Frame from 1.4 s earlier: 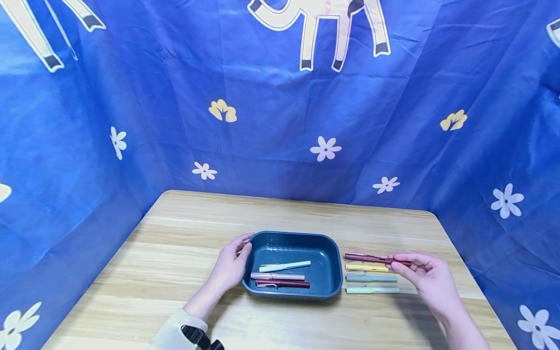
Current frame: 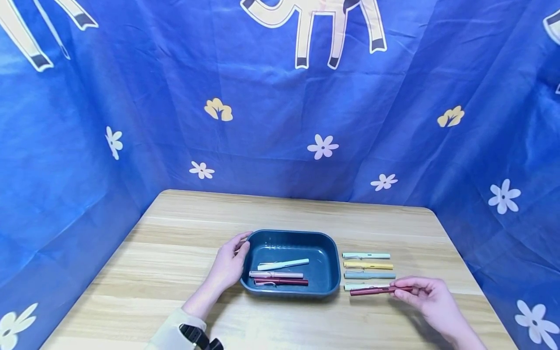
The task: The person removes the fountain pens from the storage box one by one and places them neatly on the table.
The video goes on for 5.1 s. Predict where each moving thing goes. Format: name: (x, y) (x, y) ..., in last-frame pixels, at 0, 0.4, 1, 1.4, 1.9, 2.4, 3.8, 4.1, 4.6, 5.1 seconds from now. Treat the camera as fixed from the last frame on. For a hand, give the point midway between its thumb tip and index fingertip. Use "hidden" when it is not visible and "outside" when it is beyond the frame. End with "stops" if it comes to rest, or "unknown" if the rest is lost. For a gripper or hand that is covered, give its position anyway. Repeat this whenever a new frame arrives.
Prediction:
dark red fountain pen: (382, 290) (377, 297) (374, 300) (373, 301) (374, 300) (376, 303) (370, 309) stops
right hand: (382, 292) (378, 297) (375, 302) (374, 303) (373, 303) (373, 303) (376, 282) (374, 275) (366, 264) (354, 259)

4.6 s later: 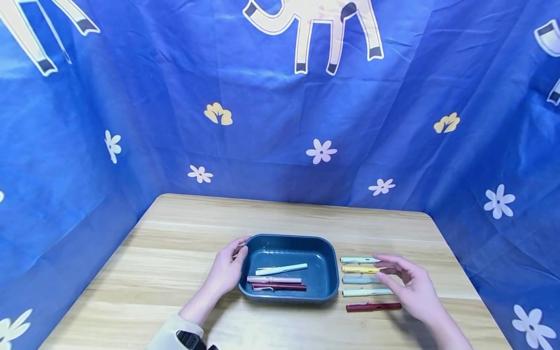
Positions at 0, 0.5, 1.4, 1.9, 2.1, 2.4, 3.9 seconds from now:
right hand: (364, 267) (353, 263) (332, 256) (325, 254) (319, 254) (312, 253) (281, 255)

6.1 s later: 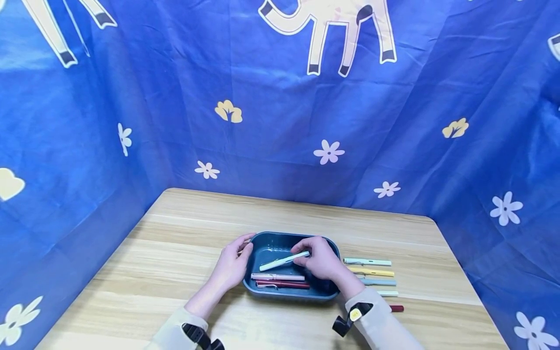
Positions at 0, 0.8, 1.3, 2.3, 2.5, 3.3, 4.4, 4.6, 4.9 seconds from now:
pale mint-blue fountain pen: (285, 261) (287, 253) (296, 249) (320, 251) (325, 253) (349, 264) (378, 287) (382, 291) (388, 299)
right hand: (277, 258) (282, 251) (293, 246) (319, 250) (324, 253) (348, 266) (380, 290) (384, 295) (389, 303)

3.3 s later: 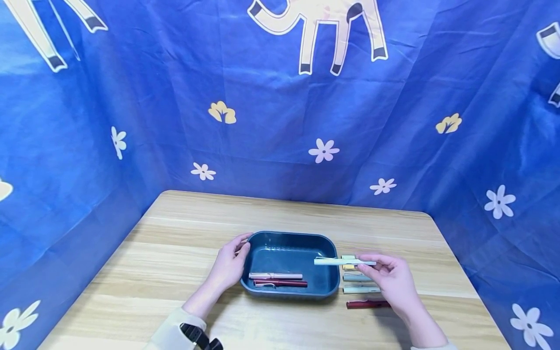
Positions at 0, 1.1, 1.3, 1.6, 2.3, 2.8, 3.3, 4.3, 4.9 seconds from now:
pale mint-blue fountain pen: (345, 262) (378, 285) (381, 289) (387, 296) (385, 317) (384, 319) (383, 320) (377, 320) (377, 320)
right hand: (344, 263) (376, 287) (381, 291) (386, 299) (382, 317) (378, 319) (376, 320) (377, 316) (370, 303)

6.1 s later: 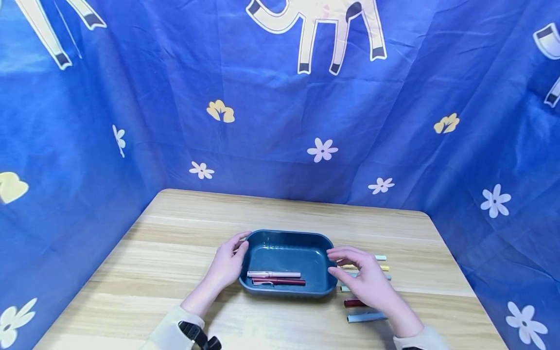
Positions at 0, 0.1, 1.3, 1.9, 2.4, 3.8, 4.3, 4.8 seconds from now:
pale pink fountain pen: (274, 274) (274, 274) (274, 274) (274, 274) (274, 274) (274, 273) (277, 264) (280, 257)
right hand: (314, 265) (310, 263) (288, 255) (281, 258) (273, 263) (271, 273) (274, 261) (276, 256)

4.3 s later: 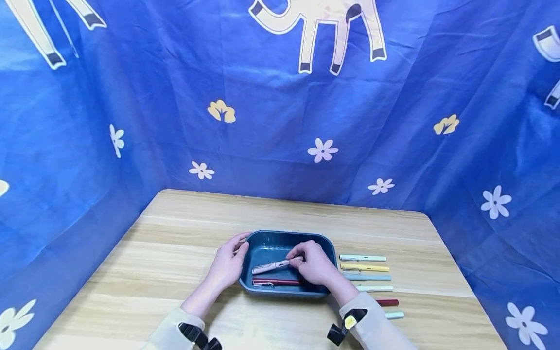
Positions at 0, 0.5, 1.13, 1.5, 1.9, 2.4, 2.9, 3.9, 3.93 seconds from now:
pale pink fountain pen: (277, 264) (280, 257) (289, 247) (297, 247) (308, 248) (322, 252) (338, 265) (370, 304) (371, 304)
right hand: (274, 261) (276, 256) (288, 247) (298, 247) (309, 248) (323, 254) (342, 266) (377, 303) (378, 304)

